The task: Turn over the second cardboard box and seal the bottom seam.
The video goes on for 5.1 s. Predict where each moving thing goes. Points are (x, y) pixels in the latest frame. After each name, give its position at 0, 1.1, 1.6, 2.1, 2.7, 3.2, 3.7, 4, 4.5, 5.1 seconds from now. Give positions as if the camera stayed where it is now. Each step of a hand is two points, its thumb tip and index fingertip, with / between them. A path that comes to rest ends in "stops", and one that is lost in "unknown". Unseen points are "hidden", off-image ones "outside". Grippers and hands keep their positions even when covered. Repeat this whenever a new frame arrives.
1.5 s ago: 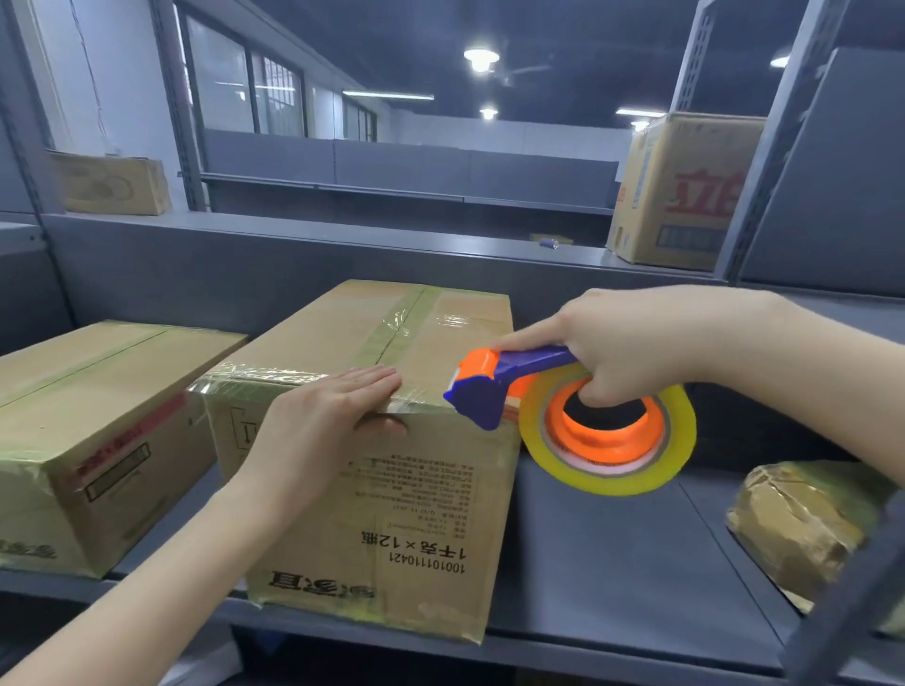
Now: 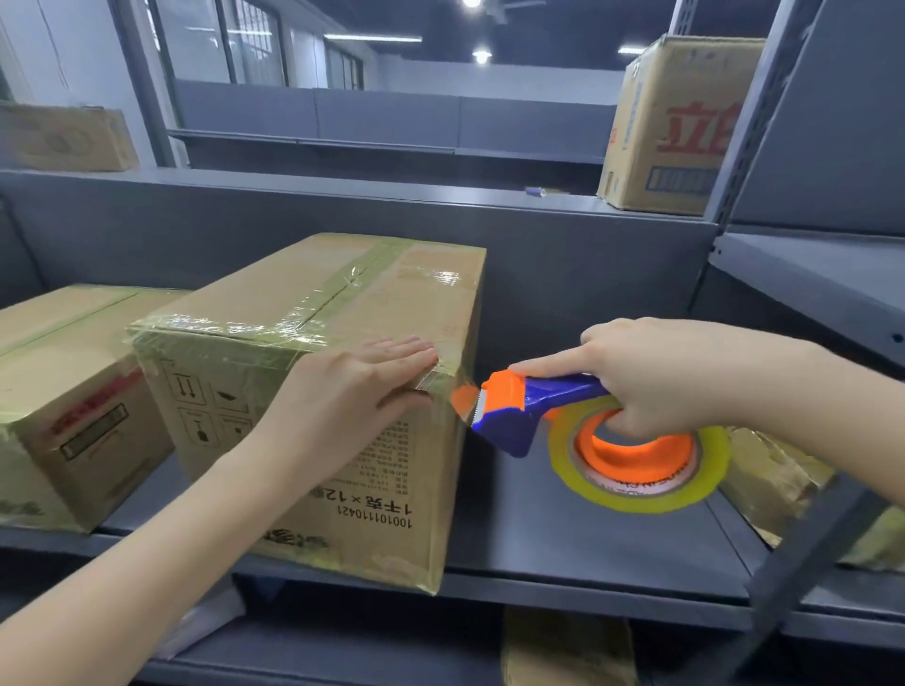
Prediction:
orange and blue tape dispenser: (594, 430) (545, 480) (588, 314) (364, 210) (283, 276) (286, 273) (292, 279) stops
left hand: (416, 408)/(428, 357) (429, 402)/(434, 374) (431, 401)/(435, 392) (335, 339)/(358, 339) (143, 320)/(160, 313) (148, 315)/(121, 357) (144, 330)/(141, 359) (137, 335)/(131, 366) (135, 337)/(133, 367) (149, 333)/(125, 356)
right hand: (587, 398)/(485, 352) (522, 422)/(457, 432) (547, 305)/(506, 231) (327, 223)/(299, 132) (237, 298)/(219, 210) (195, 288)/(175, 242) (140, 334)/(135, 307) (150, 339)/(127, 306) (155, 345)/(119, 306) (147, 343)/(120, 310)

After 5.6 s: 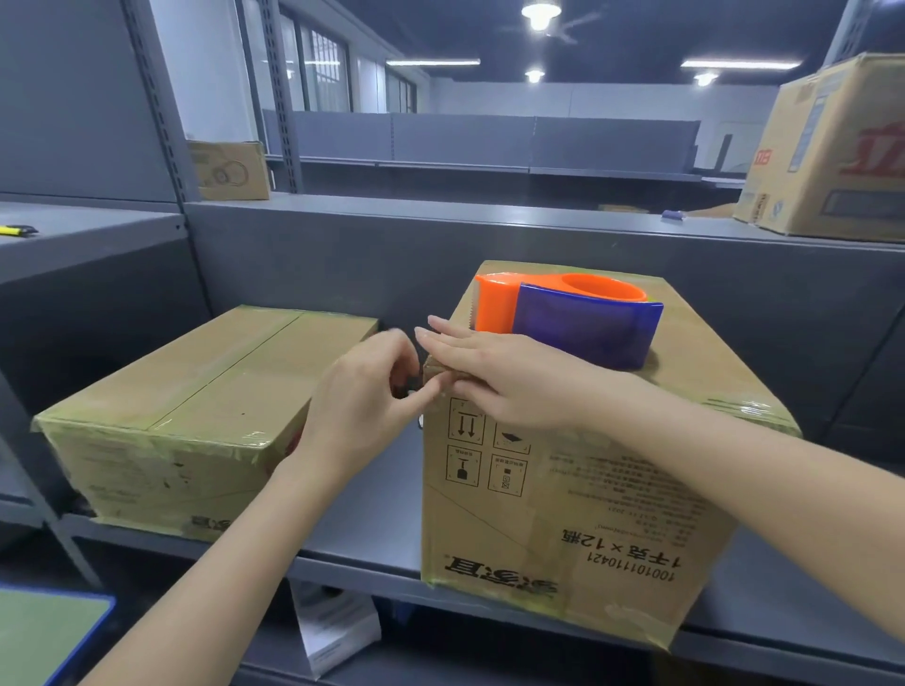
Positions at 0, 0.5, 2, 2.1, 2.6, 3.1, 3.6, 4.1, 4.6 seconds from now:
left hand: (442, 371)/(404, 379) (488, 394)/(493, 354) (707, 423)/(719, 382) (742, 432)/(738, 383) (781, 421)/(771, 400) (773, 441)/(776, 398) (784, 426)/(769, 401) (792, 451)/(764, 399) (762, 422)/(770, 402)
right hand: (453, 373)/(413, 330) (526, 392)/(482, 354) (738, 414)/(688, 379) (762, 410)/(706, 379) (782, 449)/(736, 384) (773, 426)/(731, 388) (774, 417)/(730, 396) (766, 450)/(731, 386) (769, 421)/(732, 397)

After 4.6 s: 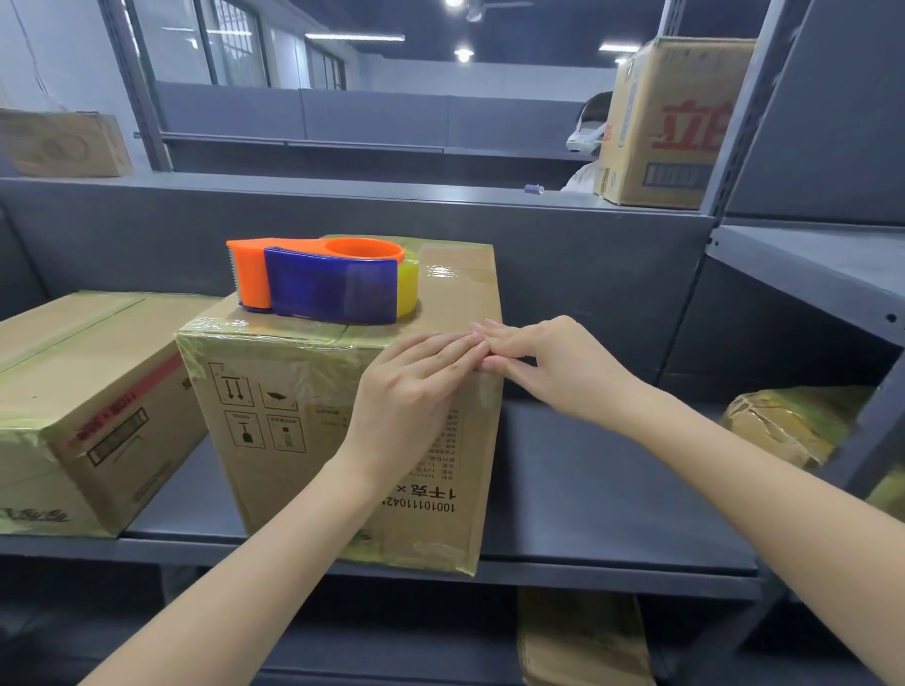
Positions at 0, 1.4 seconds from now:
left hand: (461, 358)/(479, 342) (207, 438)/(236, 407)
right hand: (483, 359)/(464, 341) (462, 412)/(477, 343)

